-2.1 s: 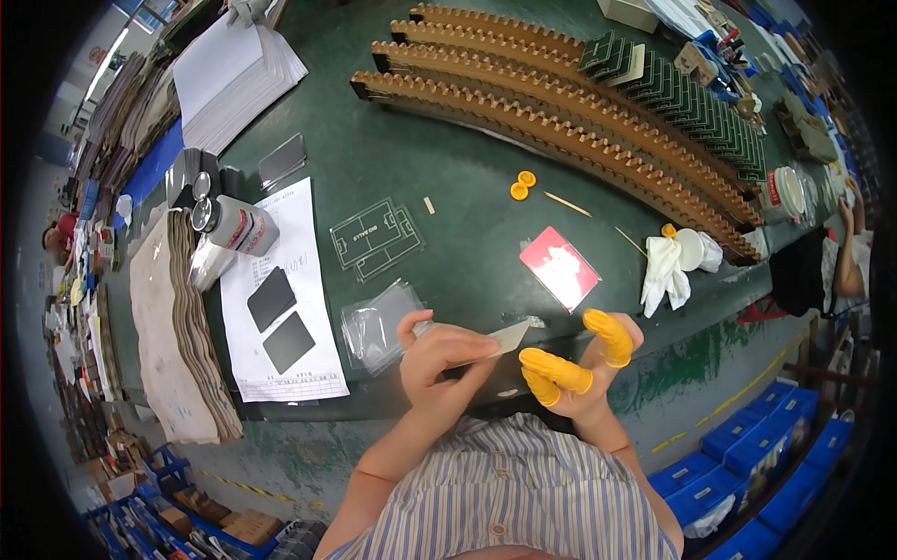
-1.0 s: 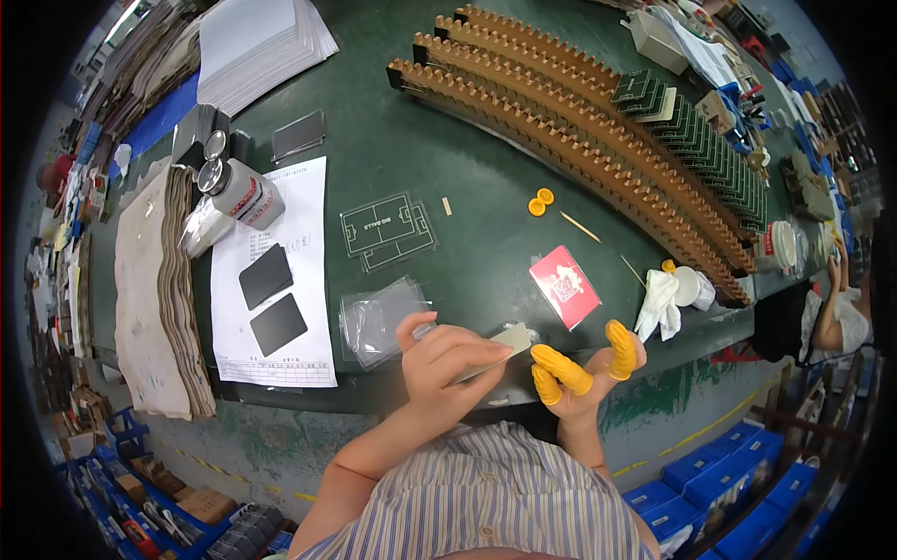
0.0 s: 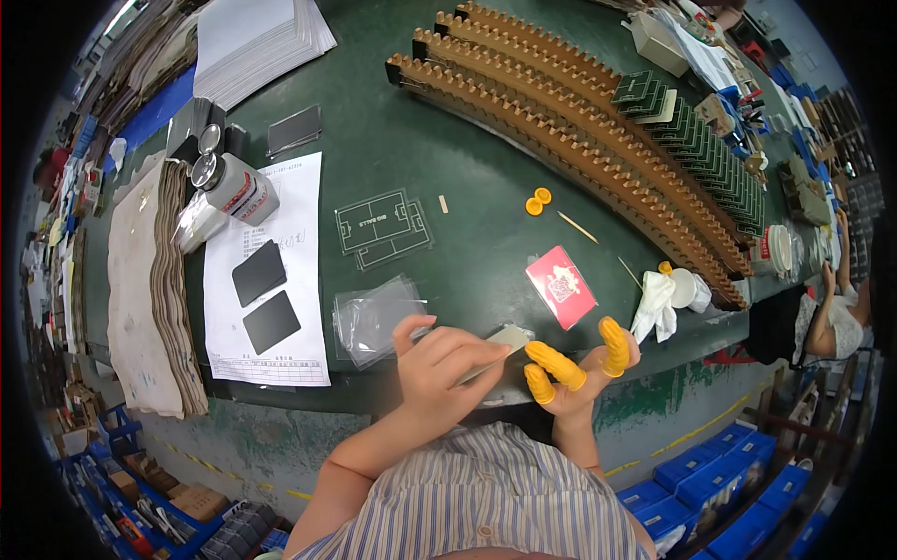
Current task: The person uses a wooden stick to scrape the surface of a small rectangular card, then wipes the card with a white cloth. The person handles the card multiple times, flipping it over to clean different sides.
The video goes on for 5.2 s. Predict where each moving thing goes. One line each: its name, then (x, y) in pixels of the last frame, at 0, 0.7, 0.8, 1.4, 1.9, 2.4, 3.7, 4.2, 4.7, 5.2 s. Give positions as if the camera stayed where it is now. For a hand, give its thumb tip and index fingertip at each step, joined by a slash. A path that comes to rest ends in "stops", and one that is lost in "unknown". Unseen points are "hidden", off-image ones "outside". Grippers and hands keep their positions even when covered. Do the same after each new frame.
right hand: (522, 361)/(531, 348) (538, 345)/(568, 317) (555, 323)/(588, 294) (541, 308)/(570, 279) (561, 325)/(590, 294) (522, 366)/(537, 344) (520, 364)/(528, 348) (515, 369)/(528, 348) (525, 358)/(537, 339) (522, 360)/(537, 340)

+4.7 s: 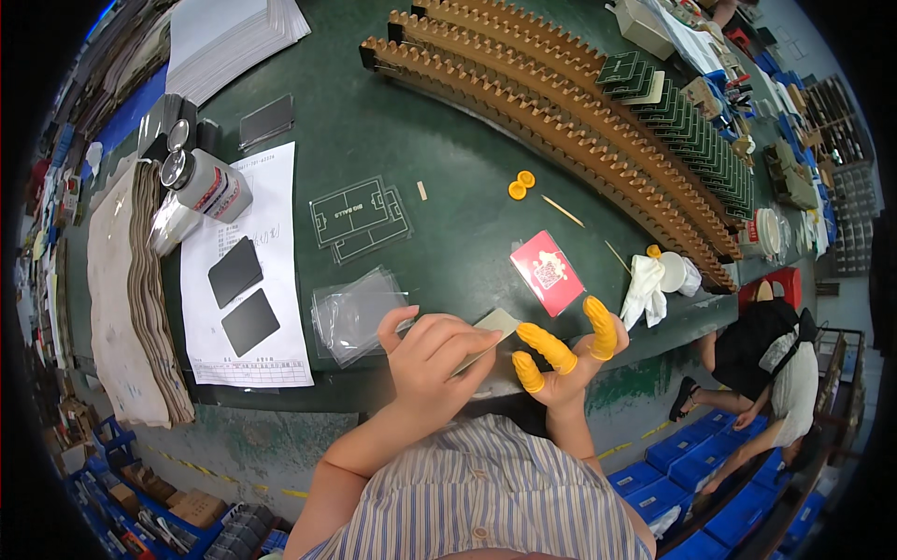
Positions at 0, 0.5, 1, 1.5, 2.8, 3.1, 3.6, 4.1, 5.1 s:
green soccer-pitch card with beige back: (488, 333) (488, 334) (488, 333) (486, 339) (493, 357) (489, 349) (490, 347) (489, 347) (482, 346)
right hand: (512, 348)/(525, 329) (510, 350)/(524, 329) (515, 347)/(528, 324) (522, 355)/(543, 322) (500, 382)/(550, 338) (513, 371)/(527, 351) (521, 368)/(530, 356) (517, 370)/(524, 352) (500, 376)/(507, 354)

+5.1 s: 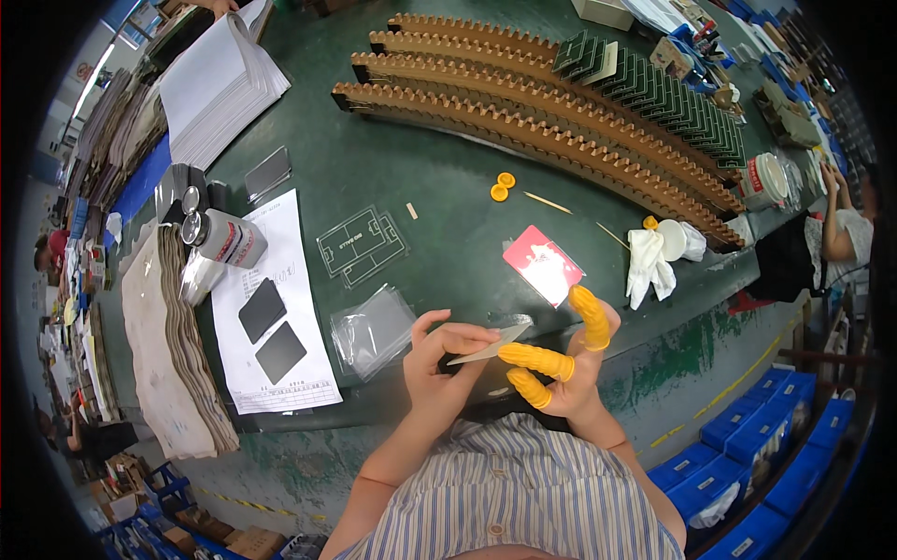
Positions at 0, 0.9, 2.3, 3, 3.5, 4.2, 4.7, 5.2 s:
left hand: (487, 349)/(479, 351) (486, 349)/(467, 351) (474, 355)/(487, 341) (489, 349)/(469, 347) (493, 357)/(465, 349) (493, 356)/(487, 354) (481, 350)/(461, 351) (482, 352)/(465, 354)
right hand: (508, 370)/(507, 348) (505, 370)/(507, 340) (518, 362)/(517, 347) (510, 347)/(564, 275) (512, 359)/(571, 294) (513, 373)/(582, 312) (513, 372)/(577, 309) (504, 368)/(561, 301)

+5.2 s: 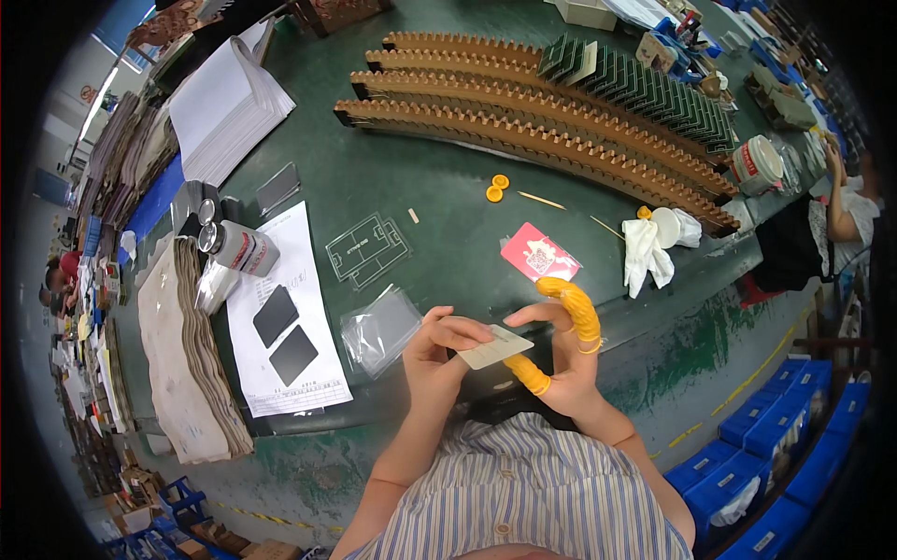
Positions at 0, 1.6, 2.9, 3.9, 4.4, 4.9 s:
green soccer-pitch card with beige back: (493, 347) (488, 332) (490, 347) (477, 331) (473, 329) (468, 335)
white cloth: (645, 256) (637, 250) (496, 213) (351, 101) (246, 160) (221, 228)
left hand: (484, 346)/(468, 347) (489, 344)/(473, 337) (500, 360)/(491, 337) (481, 340)/(472, 313) (477, 339)/(467, 311) (473, 342)/(468, 310)
right hand: (506, 359)/(553, 288) (643, 252)/(661, 246) (476, 201)/(480, 186) (307, 113)/(337, 96) (227, 144)/(226, 145) (239, 215)/(227, 219)

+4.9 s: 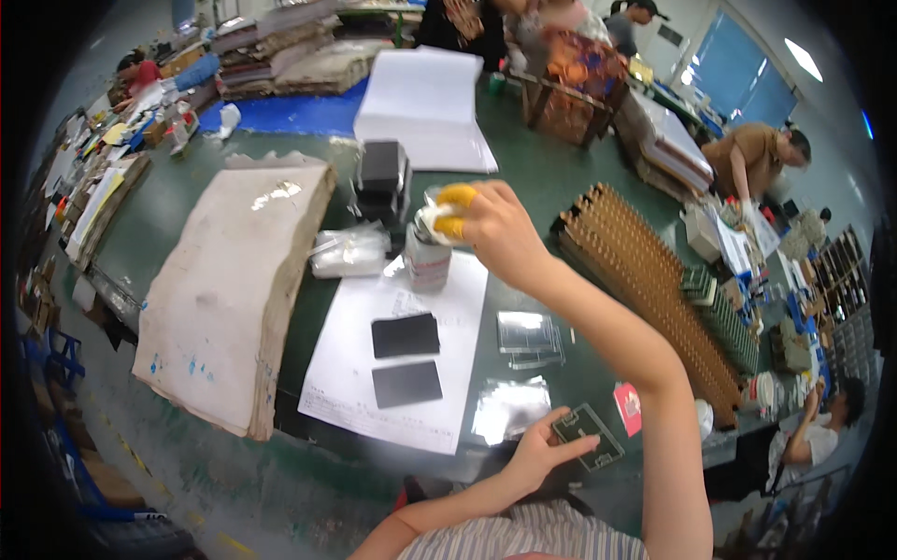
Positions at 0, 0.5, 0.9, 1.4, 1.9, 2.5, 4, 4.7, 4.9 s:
green soccer-pitch card with beige back: (586, 437) (577, 430) (573, 425) (582, 433) (608, 450) (608, 453) (604, 432) (612, 455) (608, 451)
white cloth: (437, 223) (433, 223) (514, 224) (652, 350) (633, 439) (653, 440) (654, 469) (647, 439) (646, 436)
left hand: (593, 442)/(590, 420) (584, 434)/(576, 417) (581, 427)/(574, 412) (591, 439)/(589, 418) (616, 457)/(615, 435) (618, 459)/(616, 436) (614, 434)/(606, 419) (616, 454)/(612, 444) (608, 454)/(603, 445)
right hand: (465, 230)/(450, 222) (456, 230)/(442, 226) (514, 230)/(496, 217) (645, 362)/(642, 339) (637, 450)/(635, 440) (644, 447)/(652, 437) (644, 472)/(654, 455) (627, 452)/(645, 424) (642, 448)/(650, 425)

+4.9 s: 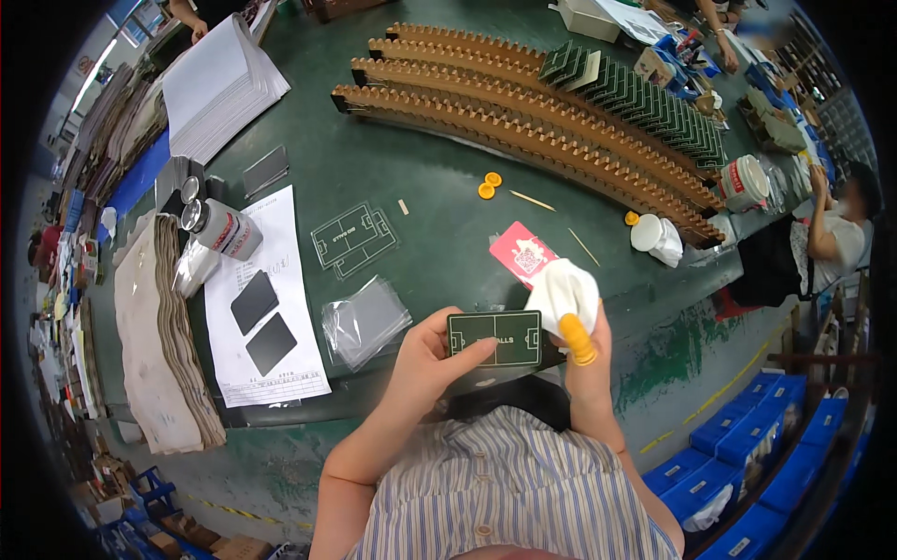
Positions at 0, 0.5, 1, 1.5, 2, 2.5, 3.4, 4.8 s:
green soccer-pitch card with beige back: (493, 339) (498, 319) (500, 313) (493, 315) (490, 318) (488, 324) (481, 327) (441, 319)
white cloth: (563, 295) (607, 310) (529, 357) (510, 365) (580, 332) (602, 336) (548, 357) (580, 331)
left hand: (493, 345)/(485, 332) (487, 325)/(493, 311) (480, 327)/(489, 307) (474, 333)/(483, 309) (469, 335)/(476, 311) (474, 334)/(482, 310) (487, 338)/(478, 313) (448, 335)/(420, 279)
right hand: (556, 317)/(569, 275) (595, 316)/(600, 298) (513, 379)/(519, 354) (500, 385)/(504, 369) (561, 349)/(568, 331) (578, 344)/(591, 338) (534, 375)/(542, 357) (618, 317)/(596, 291)

